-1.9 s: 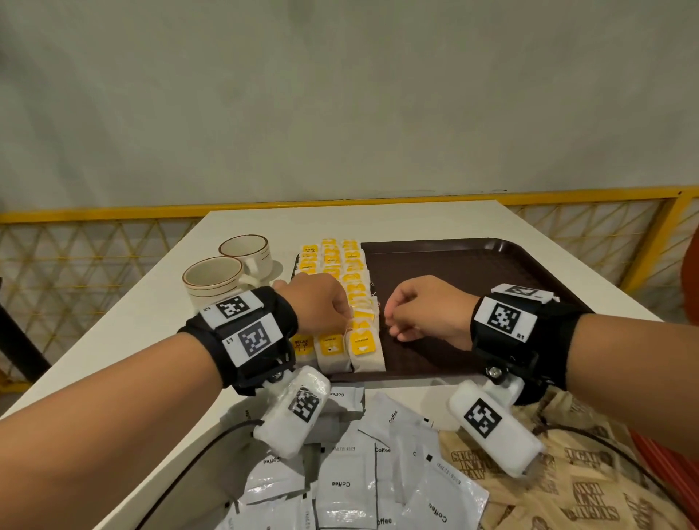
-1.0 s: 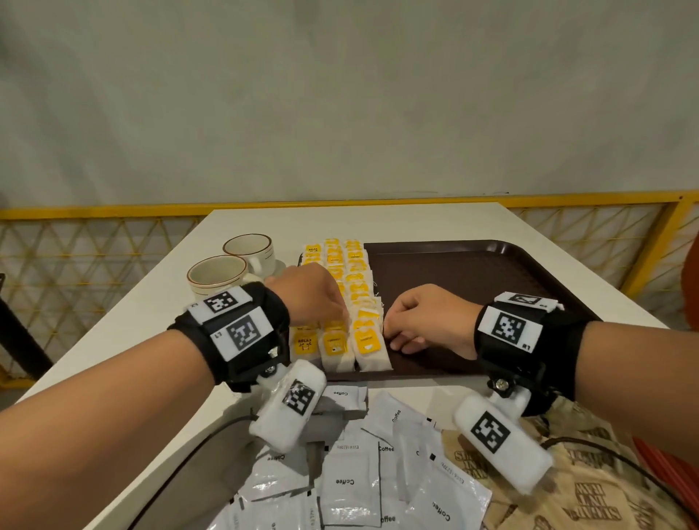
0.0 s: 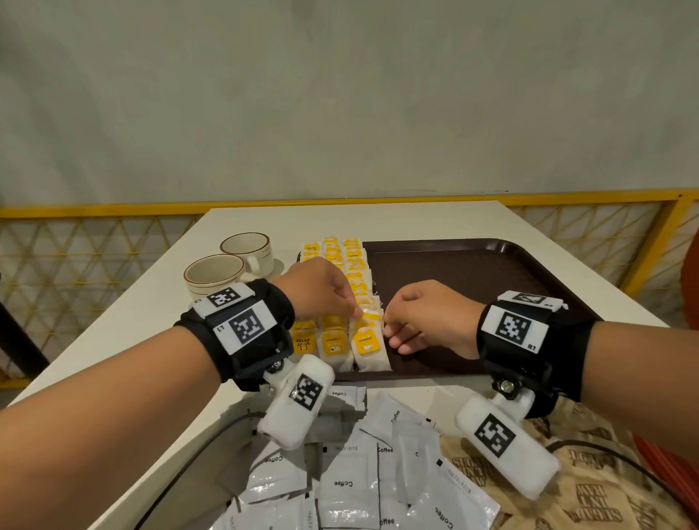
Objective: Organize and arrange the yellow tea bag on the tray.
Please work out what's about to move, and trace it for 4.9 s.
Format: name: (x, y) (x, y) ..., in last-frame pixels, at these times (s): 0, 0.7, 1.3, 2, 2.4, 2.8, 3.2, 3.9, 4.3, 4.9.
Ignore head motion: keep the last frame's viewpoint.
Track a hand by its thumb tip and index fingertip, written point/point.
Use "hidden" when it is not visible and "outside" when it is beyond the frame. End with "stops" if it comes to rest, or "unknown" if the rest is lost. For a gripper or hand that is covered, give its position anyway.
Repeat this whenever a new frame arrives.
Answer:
left hand: (365, 311)/(356, 312) (358, 302)/(353, 305) (356, 302)/(354, 306) (351, 295)/(344, 296) (354, 296)/(356, 297) (349, 291)/(358, 295) (353, 288)/(349, 289) (344, 299)/(339, 301) (351, 302)/(352, 307) (344, 324)/(345, 331)
right hand: (383, 316)/(382, 321) (374, 344)/(386, 331) (380, 326)/(380, 323) (380, 311)/(374, 311) (377, 310)/(375, 308) (370, 309)/(375, 305) (375, 308)/(377, 306) (378, 321)/(381, 315) (374, 314)/(376, 311) (377, 354)/(386, 342)

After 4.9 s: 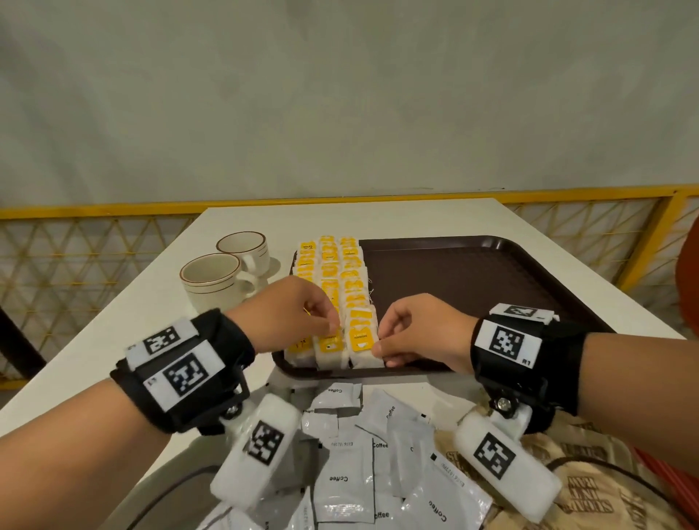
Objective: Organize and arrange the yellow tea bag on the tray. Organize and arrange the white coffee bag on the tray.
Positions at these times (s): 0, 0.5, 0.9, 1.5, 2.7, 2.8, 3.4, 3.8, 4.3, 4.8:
bunch of white coffee packets: (364, 445) (364, 445) (364, 445) (348, 427) (370, 294) (379, 300) (432, 283) (374, 318) (397, 296) (383, 301)
left hand: (339, 322)/(340, 328) (344, 335)/(352, 340) outside/(368, 480) (299, 476)/(324, 438) (351, 296)/(351, 294) (373, 302)/(368, 294) (344, 308)/(349, 303) (357, 312)/(368, 301) (322, 279)/(360, 277) (355, 297)/(376, 288)
right hand: (372, 351)/(381, 339) (351, 359)/(369, 341) outside/(374, 416) (390, 489)/(356, 419) (388, 276)/(385, 286) (396, 280)/(396, 289) (422, 284)/(424, 271) (374, 325)/(372, 310) (396, 307)/(396, 282) (383, 317)/(383, 292)

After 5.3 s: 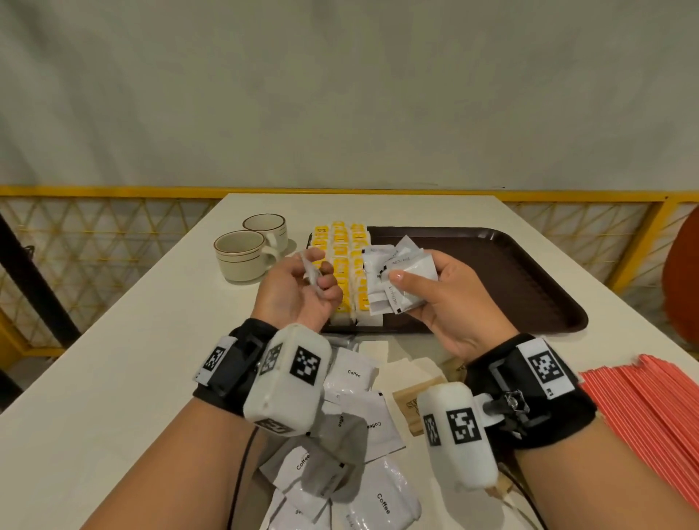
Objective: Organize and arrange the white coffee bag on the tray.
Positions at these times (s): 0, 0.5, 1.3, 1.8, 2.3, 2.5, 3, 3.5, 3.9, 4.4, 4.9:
bunch of white coffee packets: (398, 278) (387, 279) (385, 309) (386, 283) (364, 309) (364, 313) (386, 283) (406, 277) (379, 301) (371, 294) (383, 279)
left hand: (315, 262)/(322, 255) (365, 264)/(360, 264) (369, 293)/(375, 293) (347, 252)/(360, 259) (337, 249)/(359, 268) (358, 284)/(356, 267) (374, 272)/(369, 267) (365, 274)/(363, 264) (378, 291)/(389, 280) (357, 249)/(379, 272) (348, 263)/(348, 248)
right hand: (392, 275)/(391, 257) (387, 279)/(390, 260) (381, 313)/(368, 286) (390, 289)/(384, 274) (363, 321)/(349, 304) (364, 319)/(351, 299) (389, 280)/(389, 264) (425, 257)/(423, 243) (381, 305)/(375, 288) (372, 298)/(361, 289) (395, 277)/(391, 263)

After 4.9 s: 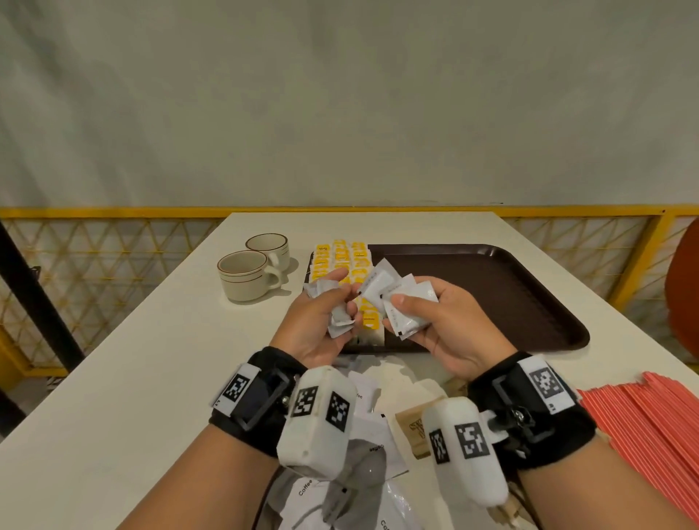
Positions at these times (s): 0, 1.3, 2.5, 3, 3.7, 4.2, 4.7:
bunch of white coffee packets: (384, 299) (372, 329) (367, 298) (368, 325) (360, 320) (354, 306) (361, 314)
left hand: (349, 283)/(349, 268) (371, 274)/(360, 287) (356, 288)/(356, 277) (390, 331)/(393, 316) (384, 296)/(395, 300) (379, 302)/(386, 294) (393, 334)/(394, 304)
right hand: (395, 298)/(392, 283) (373, 332)/(358, 322) (393, 293)/(384, 285) (382, 317)/(377, 300) (372, 306)/(363, 277) (349, 345)/(334, 284) (376, 314)/(363, 293)

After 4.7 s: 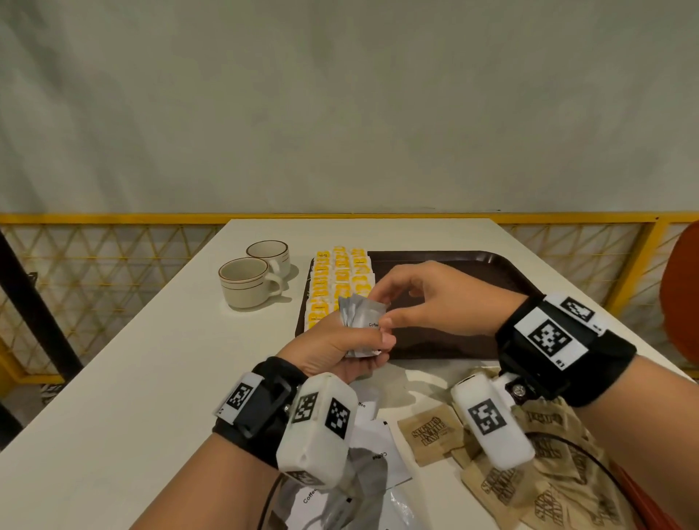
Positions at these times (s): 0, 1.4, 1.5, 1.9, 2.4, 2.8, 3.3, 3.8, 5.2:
bunch of white coffee packets: (363, 322) (384, 250) (383, 251) (381, 255) (380, 257) (380, 253) (375, 221) (381, 222) (386, 265)
left hand: (395, 342)/(395, 312) (365, 240)/(365, 239) (366, 237)/(366, 237) (369, 242)/(368, 242) (369, 243)/(367, 242) (373, 219)/(375, 218) (383, 197)/(391, 207) (383, 193)/(397, 210) (377, 245)/(374, 246)
right hand: (378, 322)/(365, 301) (390, 251)/(388, 244) (388, 252)/(388, 247) (384, 258)/(387, 251) (381, 261)/(389, 248) (383, 254)/(391, 244) (374, 221)/(374, 218) (381, 224)/(378, 219) (391, 275)/(397, 267)

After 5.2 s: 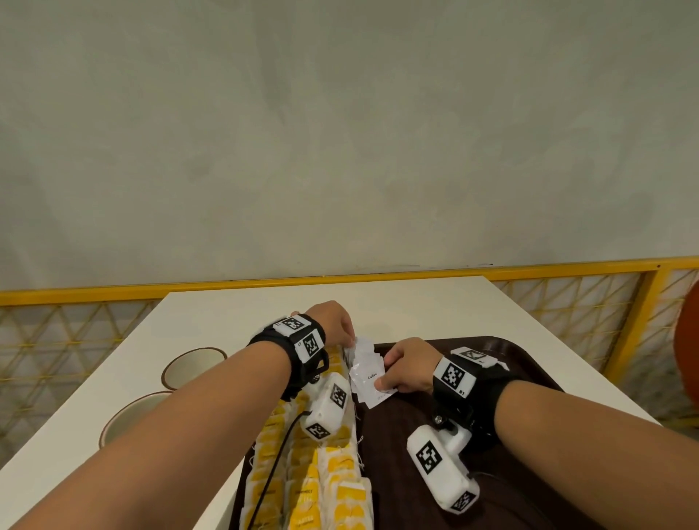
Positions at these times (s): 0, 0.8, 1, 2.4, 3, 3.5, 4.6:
left hand: (355, 340)/(351, 340) (343, 337)/(342, 337) (344, 343)/(342, 342) (344, 329)/(344, 331) (348, 311)/(352, 309) outside unknown
right hand: (376, 388)/(384, 374) (374, 383)/(378, 354) (374, 383)/(372, 356) (363, 394)/(373, 343) (373, 372)/(382, 338) outside outside

